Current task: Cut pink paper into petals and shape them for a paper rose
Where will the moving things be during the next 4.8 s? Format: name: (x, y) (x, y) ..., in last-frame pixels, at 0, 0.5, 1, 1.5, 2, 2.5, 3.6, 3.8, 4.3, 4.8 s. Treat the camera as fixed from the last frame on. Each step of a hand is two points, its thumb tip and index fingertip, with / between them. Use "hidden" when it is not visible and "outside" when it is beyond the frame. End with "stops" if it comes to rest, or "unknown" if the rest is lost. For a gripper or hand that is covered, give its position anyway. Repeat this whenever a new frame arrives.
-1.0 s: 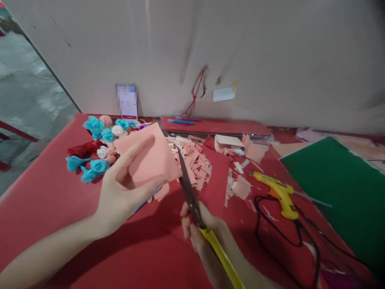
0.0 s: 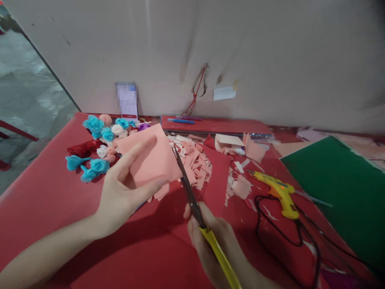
yellow-handled scissors: (198, 215) (198, 217) (198, 219) (199, 217) (202, 212) (199, 216) (200, 217) (199, 216) (206, 211) (200, 216)
pink paper square: (152, 159) (152, 157) (155, 161) (157, 163) (157, 163) (155, 162) (158, 164) (158, 164) (157, 163) (159, 165)
left hand: (165, 175)/(152, 136) (164, 174)/(152, 136) (165, 176)/(156, 139) (165, 178)/(158, 141) (165, 179)/(157, 142) (166, 179)/(154, 139) (168, 180)/(162, 145) (168, 180)/(160, 144) (167, 180)/(157, 144) (168, 182)/(161, 147)
right hand: (189, 216)/(187, 221) (186, 202)/(179, 212) (183, 216)/(182, 215) (184, 215)/(183, 216) (187, 208)/(185, 216) (188, 214)/(184, 212) (185, 212)/(184, 216) (188, 212)/(186, 219) (196, 200)/(187, 206) (184, 217)/(185, 211)

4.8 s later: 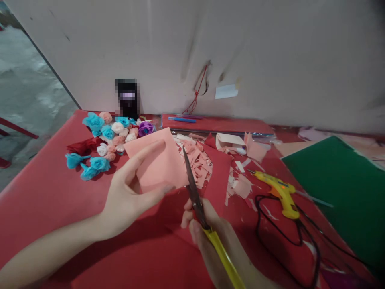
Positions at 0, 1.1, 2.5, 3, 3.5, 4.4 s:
yellow-handled scissors: (201, 215) (201, 214) (202, 214) (242, 184) (250, 194) hidden
pink paper square: (160, 164) (160, 163) (160, 163) (176, 183) (187, 185) (186, 215)
left hand: (168, 180)/(162, 145) (168, 180)/(160, 142) (169, 179)/(161, 144) (182, 203)/(182, 166) (184, 193)/(162, 139) (178, 202)/(191, 186)
right hand: (185, 216)/(186, 210) (188, 207)/(185, 207) (190, 213)/(189, 216) (203, 199)/(205, 193) (205, 199)/(217, 191) unknown

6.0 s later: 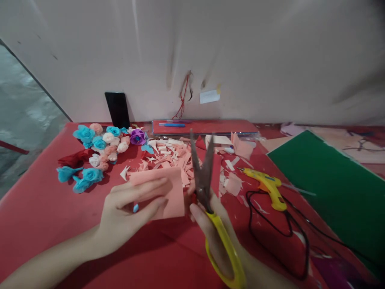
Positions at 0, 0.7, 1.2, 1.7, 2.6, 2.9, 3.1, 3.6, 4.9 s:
yellow-handled scissors: hidden (193, 211) (193, 209) (194, 208) (195, 207) (196, 203) (197, 199) (192, 210) (194, 203)
pink paper square: (161, 194) (160, 192) (162, 193) (161, 192) (164, 196) (165, 196) (161, 192) (156, 186) (155, 185)
left hand: (162, 198)/(173, 179) (163, 196)/(168, 175) (165, 198)/(170, 178) (164, 198)/(167, 176) (166, 200)/(169, 175) (165, 199)/(169, 176) (162, 194)/(165, 170) (156, 189)/(157, 164) (158, 189)/(156, 164)

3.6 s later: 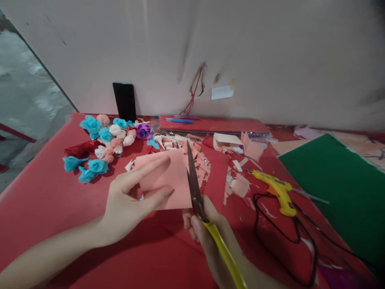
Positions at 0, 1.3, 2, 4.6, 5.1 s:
yellow-handled scissors: (200, 209) (202, 202) (197, 213) (246, 186) (236, 193)
pink paper square: (165, 181) (165, 181) (160, 172) (181, 208) (183, 208)
left hand: (165, 185)/(168, 158) (167, 185)/(166, 158) (166, 183)/(160, 149) (175, 209)/(187, 213) (187, 208)/(185, 216)
right hand: (190, 211)/(182, 206) (183, 203)/(181, 206) (186, 215)/(182, 212) (207, 197)/(203, 192) (203, 201)/(210, 191)

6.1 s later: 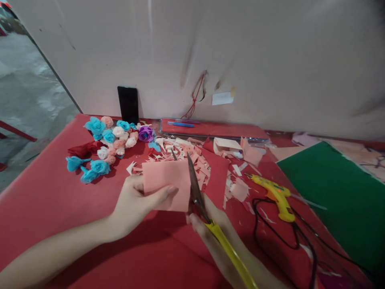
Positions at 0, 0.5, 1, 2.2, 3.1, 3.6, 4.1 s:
pink paper square: (167, 185) (167, 187) (167, 187) (160, 176) (167, 185) (166, 185) (160, 176)
left hand: (173, 186)/(163, 201) (172, 188)/(163, 203) (172, 187)/(163, 201) (166, 175)/(148, 188) (172, 184)/(160, 203) (173, 187)/(161, 202) (167, 178)/(162, 188)
right hand: (187, 213)/(182, 200) (186, 218)/(180, 203) (192, 214)/(186, 212) (187, 211)/(180, 209) (185, 214)/(178, 208) (188, 216)/(182, 220) unknown

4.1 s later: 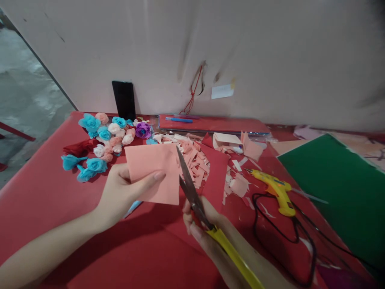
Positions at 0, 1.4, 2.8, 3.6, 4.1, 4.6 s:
yellow-handled scissors: hidden (200, 213) (202, 213) (208, 195) (218, 175) (254, 163)
pink paper square: (155, 173) (161, 184) (157, 183) (155, 187) (188, 214) (192, 210)
left hand: (162, 175)/(157, 186) (168, 185)/(159, 198) (165, 182)/(138, 194) (161, 191)/(141, 198) (180, 193)/(188, 202) (185, 212)/(178, 210)

